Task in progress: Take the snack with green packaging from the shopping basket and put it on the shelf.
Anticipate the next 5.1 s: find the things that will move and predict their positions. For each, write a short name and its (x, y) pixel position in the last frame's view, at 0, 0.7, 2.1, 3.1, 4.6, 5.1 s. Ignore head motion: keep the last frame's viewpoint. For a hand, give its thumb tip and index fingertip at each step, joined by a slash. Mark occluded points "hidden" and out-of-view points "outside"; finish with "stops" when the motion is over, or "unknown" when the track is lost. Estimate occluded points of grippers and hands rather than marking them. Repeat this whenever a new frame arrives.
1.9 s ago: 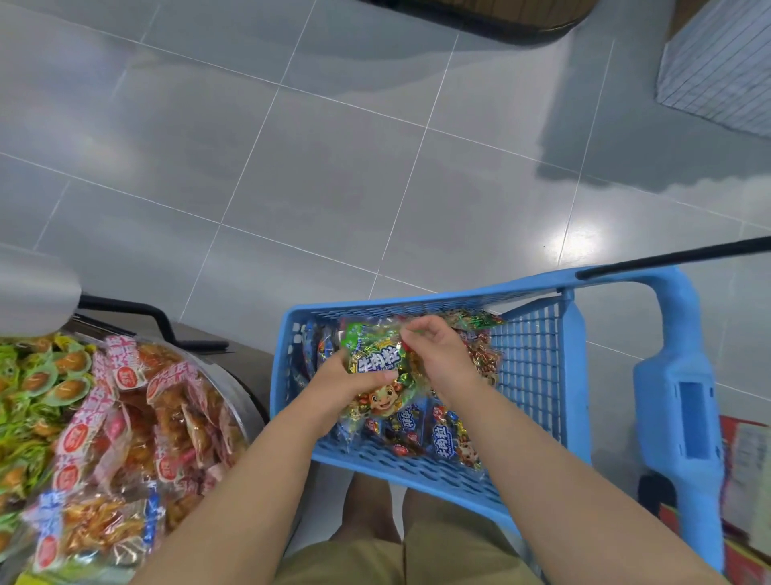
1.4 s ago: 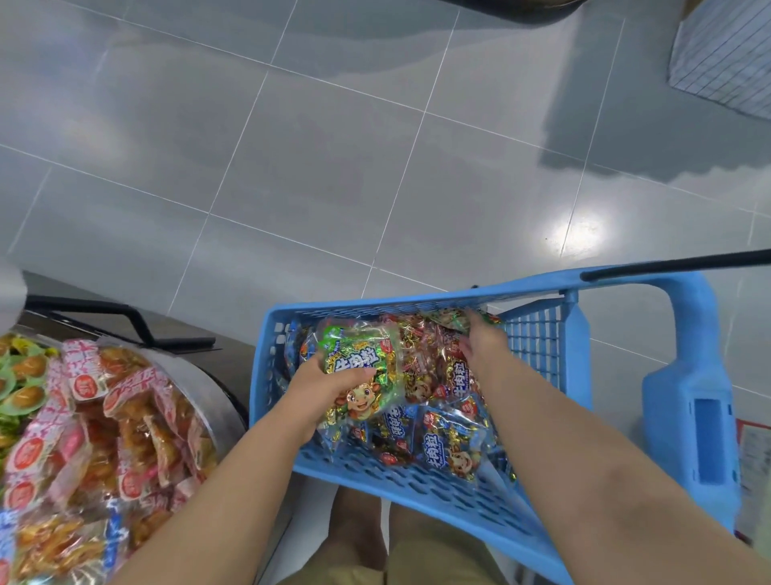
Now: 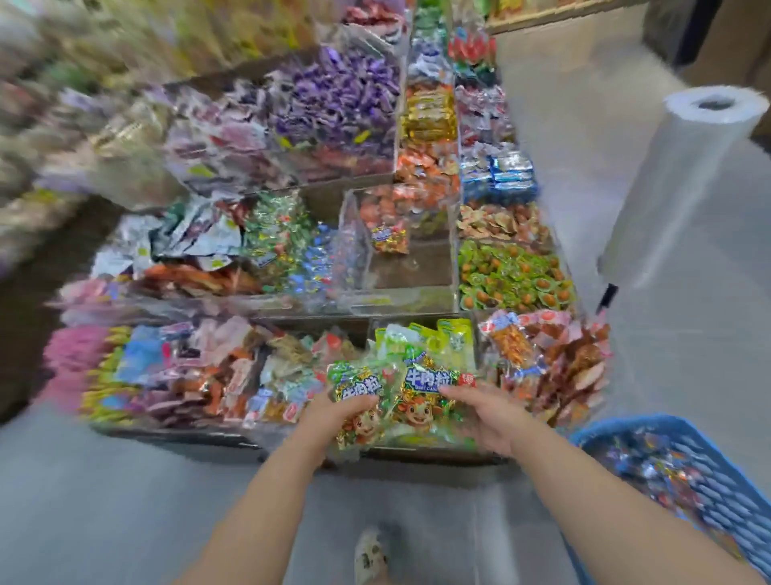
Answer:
green snack packet: (359, 403) (187, 352) (175, 270) (236, 284) (243, 279) (249, 271)
green snack packet: (426, 393) (212, 328) (255, 265) (229, 247) stops
left hand: (382, 395)/(345, 376) (188, 340)/(169, 339) (158, 259)/(195, 265) (219, 271)/(228, 270) (238, 292)/(238, 283) (256, 284)/(258, 271)
right hand: (436, 396)/(439, 390) (237, 327)/(246, 327) (282, 273)/(292, 258) (257, 283)/(268, 273) (269, 273)/(287, 261) (258, 283)/(267, 262)

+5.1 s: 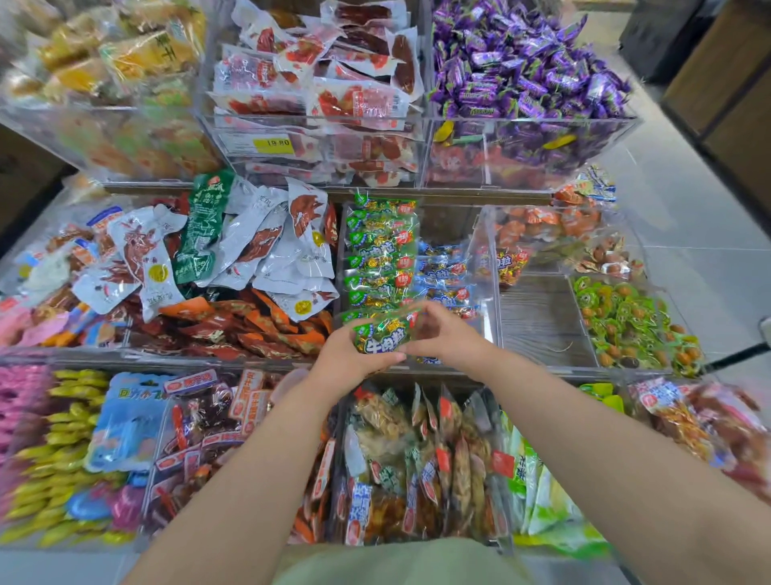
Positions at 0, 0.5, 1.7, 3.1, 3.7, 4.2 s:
left hand: (405, 358)/(388, 328) (374, 338)/(369, 305) (393, 345)/(387, 332) (367, 346)/(364, 324) (375, 331)/(387, 227) (376, 335)/(384, 241)
right hand: (396, 351)/(398, 314) (382, 354)/(406, 338) (394, 303)/(396, 301) (387, 334)/(427, 284) (400, 243)/(418, 229) (418, 257)/(419, 252)

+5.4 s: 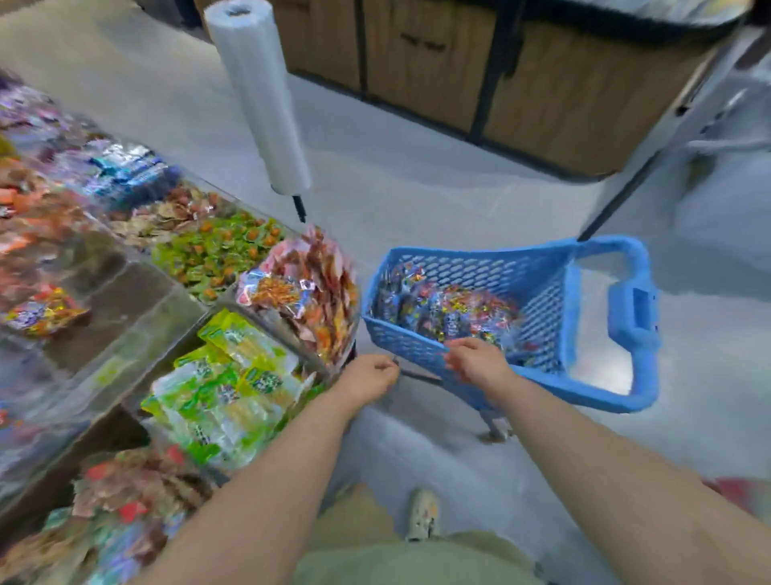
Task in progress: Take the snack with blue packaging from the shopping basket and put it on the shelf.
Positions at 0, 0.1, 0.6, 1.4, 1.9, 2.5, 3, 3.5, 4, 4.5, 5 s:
blue snack packet: hidden hidden (486, 327) (480, 330) (483, 290) (434, 297) (418, 313) (385, 390) (245, 559) outside outside
blue snack packet: hidden hidden (448, 321) (448, 321) (464, 331) (482, 343) (485, 319) (435, 336) (297, 461) (53, 517) outside
left hand: (393, 374)/(394, 386) (414, 360)/(414, 371) (436, 302)/(438, 310) (437, 299)/(436, 305) (483, 283)/(477, 282) (446, 289)/(428, 291) (428, 302)/(404, 307) (395, 393)/(387, 395) (254, 554)/(243, 563) outside outside
right hand: (452, 352)/(443, 347) (480, 345)/(471, 341) (505, 319)/(497, 323) (495, 328)/(496, 332) (505, 284)/(499, 291) (490, 343)/(505, 337) (488, 311)/(492, 308) (436, 337)/(457, 340) (296, 448)/(301, 448) (40, 506)/(94, 470) outside

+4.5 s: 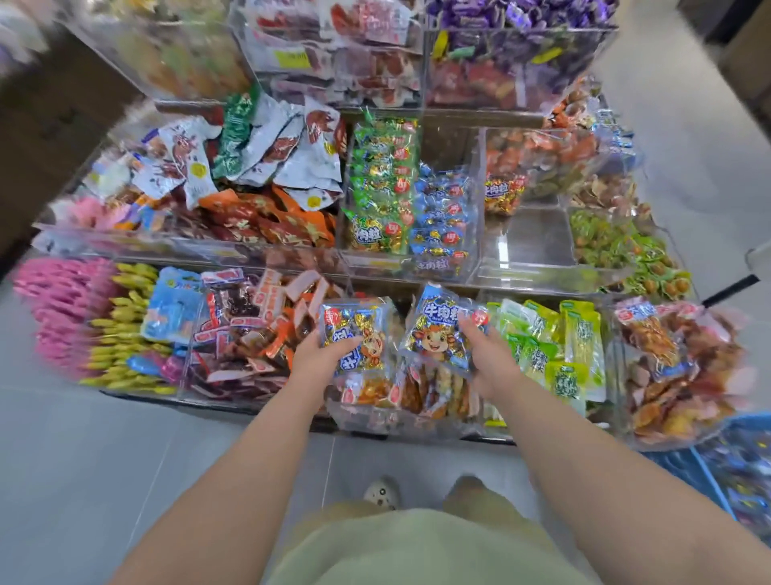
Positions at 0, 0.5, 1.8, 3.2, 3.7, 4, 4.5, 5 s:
blue snack packet: (358, 335) (358, 210) (378, 144) (428, 133) (440, 137) (434, 152) (433, 150) (449, 147)
blue snack packet: (443, 328) (459, 203) (425, 169) (438, 199) stops
left hand: (361, 338)/(346, 329) (360, 208)/(343, 208) (381, 154)/(373, 145) (427, 145)/(422, 129) (435, 152)/(430, 135) (412, 167)/(408, 136) (412, 164)/(409, 134) (472, 235)/(473, 237)
right hand: (452, 318)/(463, 322) (459, 187)/(480, 189) (430, 166)/(432, 125) (439, 149)/(443, 124) (459, 159)/(453, 144) (451, 164)/(443, 155) (453, 161)/(435, 142) (513, 244)/(512, 237)

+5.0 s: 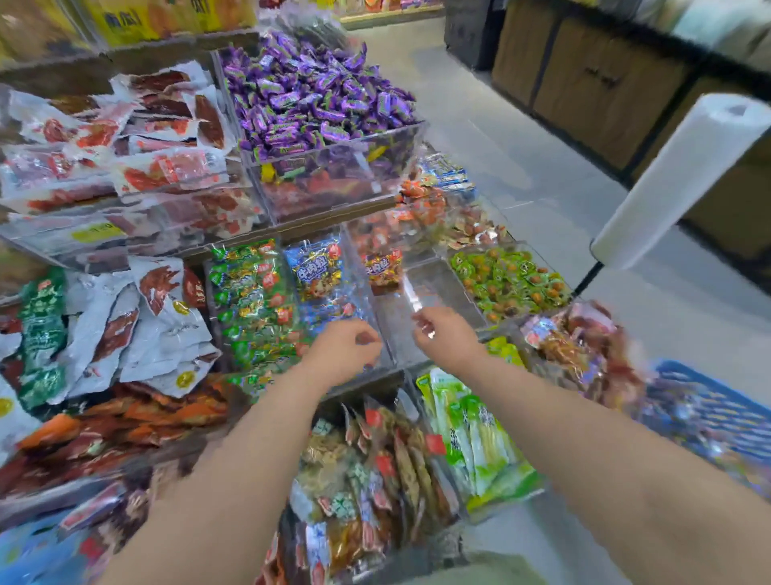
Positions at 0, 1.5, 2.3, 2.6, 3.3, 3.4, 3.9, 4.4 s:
blue snack packet: hidden (755, 484) outside outside (717, 421) (709, 422) (681, 412) (736, 389)
blue snack packet: hidden (683, 447) (683, 447) (690, 448) (705, 449) (689, 455) (730, 449) outside
left hand: (377, 345)/(379, 345) (697, 471)/(716, 477) (704, 430)/(700, 437) outside/(769, 424) (712, 427)/(700, 415) (702, 430)/(692, 412) (695, 410)/(646, 396) (740, 376)/(711, 388)
right hand: (418, 332)/(414, 323) outside outside outside (731, 427)/(727, 432) (725, 443)/(728, 454) outside outside

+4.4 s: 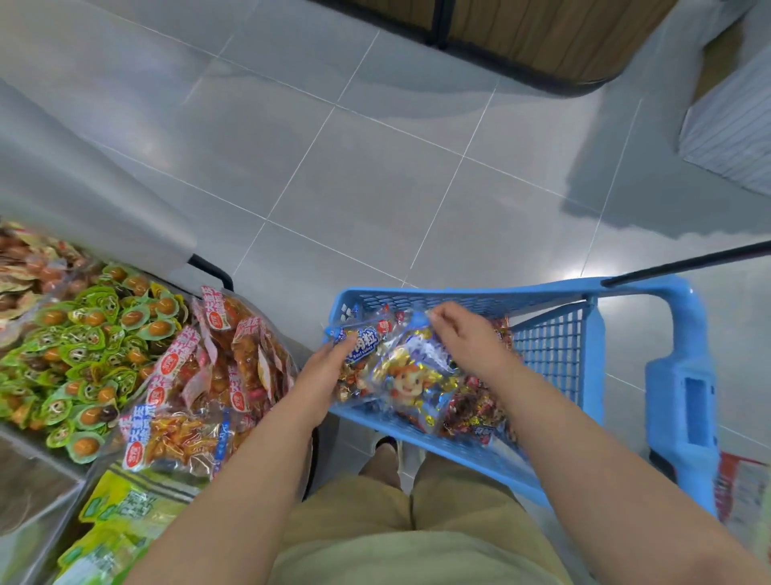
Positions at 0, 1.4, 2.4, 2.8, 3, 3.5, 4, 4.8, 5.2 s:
blue snack packet: (359, 352) (336, 397) outside outside outside outside outside outside outside
blue snack packet: (416, 374) (416, 352) outside outside outside outside outside outside outside
left hand: (358, 330)/(359, 339) (346, 399)/(315, 376) outside outside outside outside outside outside outside
right hand: (427, 315)/(426, 328) (444, 348)/(446, 348) outside outside outside outside outside outside outside

